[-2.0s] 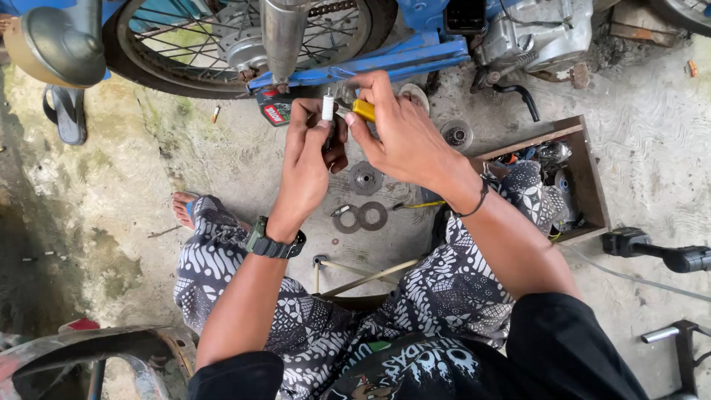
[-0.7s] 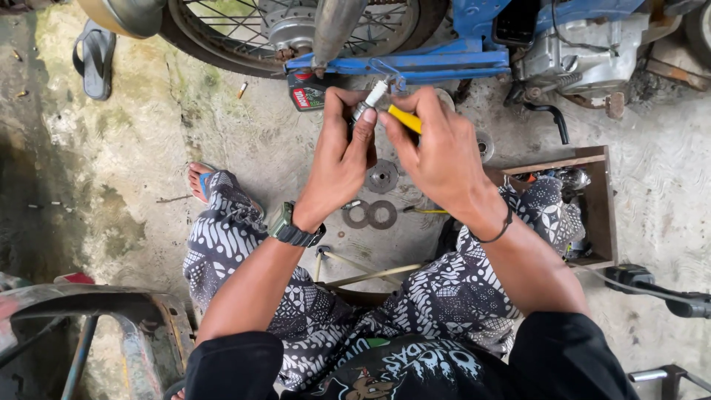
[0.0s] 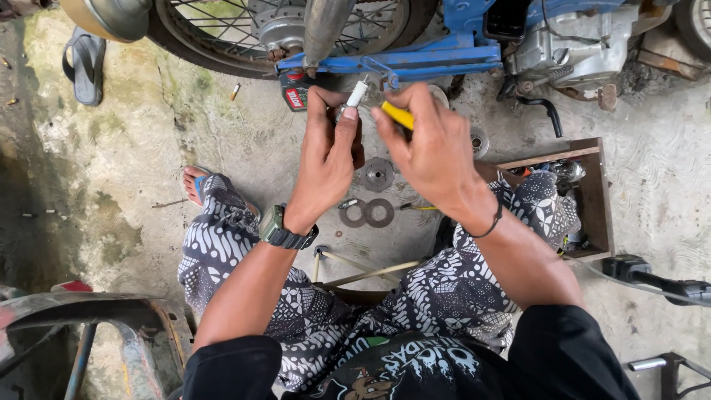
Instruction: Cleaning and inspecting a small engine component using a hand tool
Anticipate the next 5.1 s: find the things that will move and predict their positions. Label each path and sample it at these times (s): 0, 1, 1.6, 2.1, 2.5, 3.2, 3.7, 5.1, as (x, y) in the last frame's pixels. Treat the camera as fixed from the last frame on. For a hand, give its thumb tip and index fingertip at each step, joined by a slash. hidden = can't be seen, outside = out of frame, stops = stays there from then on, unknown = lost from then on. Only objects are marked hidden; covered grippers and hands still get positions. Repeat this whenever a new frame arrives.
spark plug: (348, 109) (351, 111) (352, 111) (351, 112) (352, 112) (351, 116) (351, 118) (313, 115)
yellow utility knife: (398, 114) (393, 119) (401, 114) (399, 115) (395, 119) (397, 122) (396, 124) (459, 65)
left hand: (344, 110)/(350, 105) (346, 113)/(354, 109) (346, 114)/(359, 112) (331, 103)/(365, 111) (328, 104)/(364, 113) (327, 105)/(367, 122) (328, 104)/(366, 125) (318, 115)/(327, 124)
right hand: (381, 109)/(392, 106) (376, 114)/(389, 112) (381, 108)/(394, 104) (380, 107)/(395, 105) (375, 113)/(391, 110) (376, 114)/(391, 111) (373, 114)/(390, 113) (443, 76)/(451, 67)

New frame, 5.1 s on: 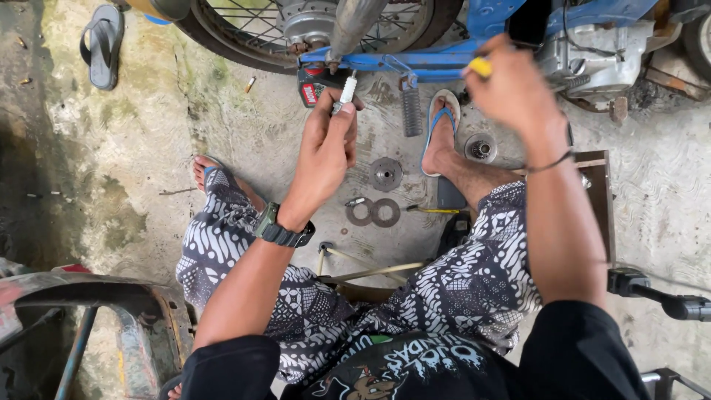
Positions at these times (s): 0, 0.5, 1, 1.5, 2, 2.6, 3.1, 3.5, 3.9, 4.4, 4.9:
spark plug: (343, 104) (351, 106) (314, 157) (212, 321) outside outside outside outside outside outside outside
yellow utility knife: (481, 68) (404, 106) (359, 167) (240, 325) outside outside outside outside outside outside outside
left hand: (349, 105)/(356, 115) (348, 105)/(368, 108) (294, 163)/(312, 161) (193, 340)/(217, 325) outside/(227, 372) outside outside outside outside outside outside
right hand: (465, 77)/(473, 69) (386, 111)/(383, 91) (339, 178)/(327, 144) (215, 361)/(201, 306) outside/(247, 387) outside outside outside outside outside outside

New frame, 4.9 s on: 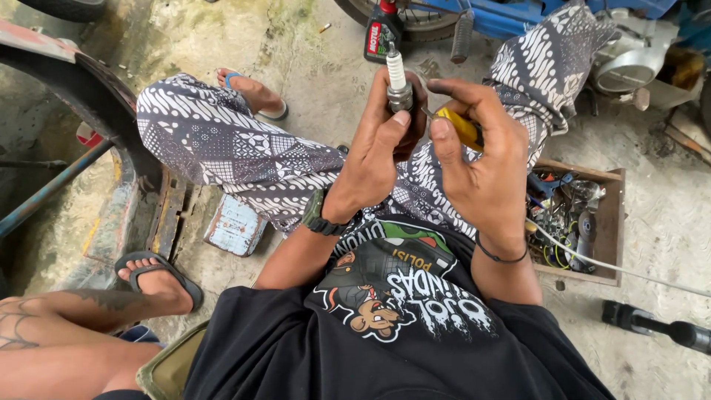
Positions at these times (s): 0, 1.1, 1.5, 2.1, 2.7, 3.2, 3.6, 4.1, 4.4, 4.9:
spark plug: (399, 91) (418, 115) (417, 120) (422, 124) (419, 129) (419, 121) (416, 122) (413, 116) stops
yellow utility knife: (459, 126) (475, 146) (467, 147) (464, 150) (465, 149) (467, 142) (464, 144) (459, 142) (456, 139) (460, 135)
left hand: (406, 111)/(421, 87) (412, 135)/(420, 85) (429, 136)/(429, 102) (416, 131)/(417, 108) (418, 135)/(423, 112) (418, 129)/(421, 108) (417, 130)/(416, 105) (413, 124)/(413, 99) stops
right hand: (438, 121)/(434, 89) (445, 133)/(454, 122) (461, 142)/(458, 101) (438, 143)/(439, 113) (441, 136)/(437, 128) (443, 128)/(441, 123) (439, 133)/(438, 126) (434, 130)/(433, 123) (432, 125)/(429, 119) (436, 122)/(432, 117)

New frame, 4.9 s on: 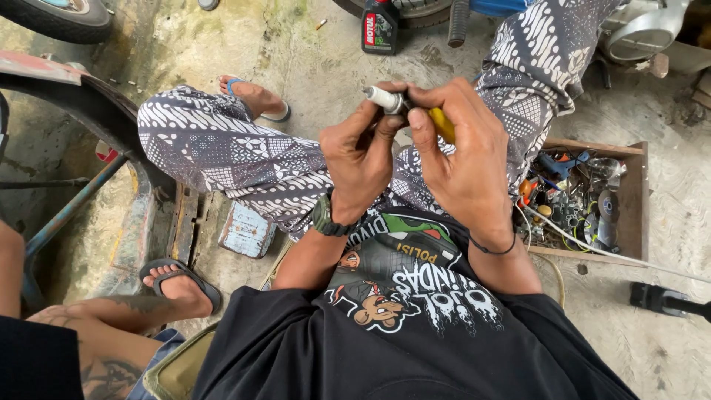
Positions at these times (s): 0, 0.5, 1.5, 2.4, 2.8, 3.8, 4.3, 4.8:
spark plug: (396, 103) (396, 105) (380, 85) (390, 103) (387, 102) (381, 92) (390, 109) (390, 110)
yellow utility knife: (442, 123) (436, 129) (444, 114) (460, 110) (461, 100) (418, 103) (424, 128) (428, 127)
left hand: (399, 112)/(397, 87) (397, 113)/(399, 90) (377, 100)/(392, 69) (384, 120)/(387, 85) (363, 113)/(390, 117) (374, 107)/(401, 102) (385, 130)/(389, 132) (382, 124)/(412, 110)
right hand: (415, 111)/(414, 107) (408, 124)/(415, 109) (421, 102)/(426, 81) (422, 96)/(427, 84) (418, 86)/(419, 74) (416, 105)/(394, 52) (395, 126)/(385, 86) (403, 132)/(389, 103)

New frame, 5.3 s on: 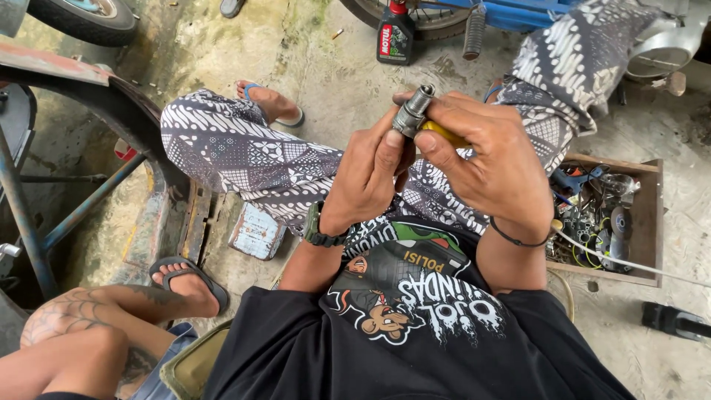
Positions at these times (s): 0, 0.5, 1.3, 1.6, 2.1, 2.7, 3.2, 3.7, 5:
left hand: (398, 131)/(430, 108) (398, 134)/(430, 108) (409, 139)/(413, 109) (406, 133)/(426, 96) (398, 132)/(420, 154) (399, 134)/(396, 166) (402, 138)/(417, 160) (409, 143)/(423, 101) (391, 133)/(388, 172)
right hand: (417, 136)/(411, 122) (429, 140)/(439, 151) (425, 140)/(437, 144) (423, 136)/(447, 147) (427, 145)/(420, 138) (433, 150)/(415, 132) (424, 148)/(410, 117) (424, 150)/(425, 143) (428, 145)/(442, 153)

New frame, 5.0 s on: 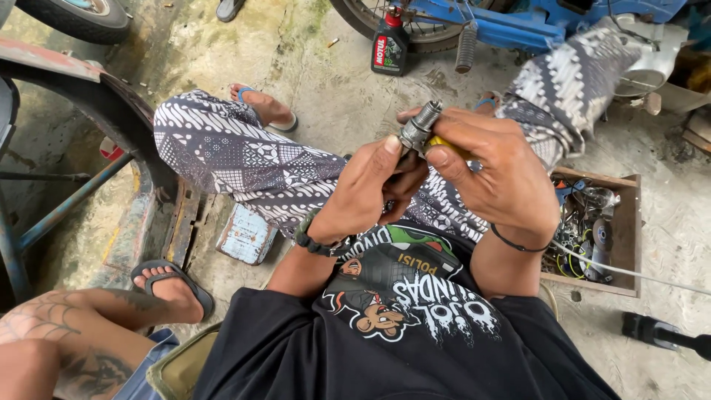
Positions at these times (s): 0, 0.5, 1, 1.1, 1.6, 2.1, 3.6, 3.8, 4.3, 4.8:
left hand: (395, 140)/(389, 178) (395, 139)/(405, 186) (389, 139)/(381, 183) (393, 135)/(383, 179) (412, 150)/(424, 172) (409, 151)/(413, 147) (411, 142)/(410, 135) (418, 142)/(407, 136) (392, 145)/(419, 173) (391, 144)/(425, 167)
right hand: (431, 152)/(442, 161) (434, 157)/(440, 158) (433, 164)/(405, 131) (437, 161)/(410, 135) (439, 159)/(411, 139) (428, 160)/(434, 172) (423, 150)/(417, 164) (433, 139)/(412, 144) (437, 148)/(402, 128) (429, 139)/(428, 166)

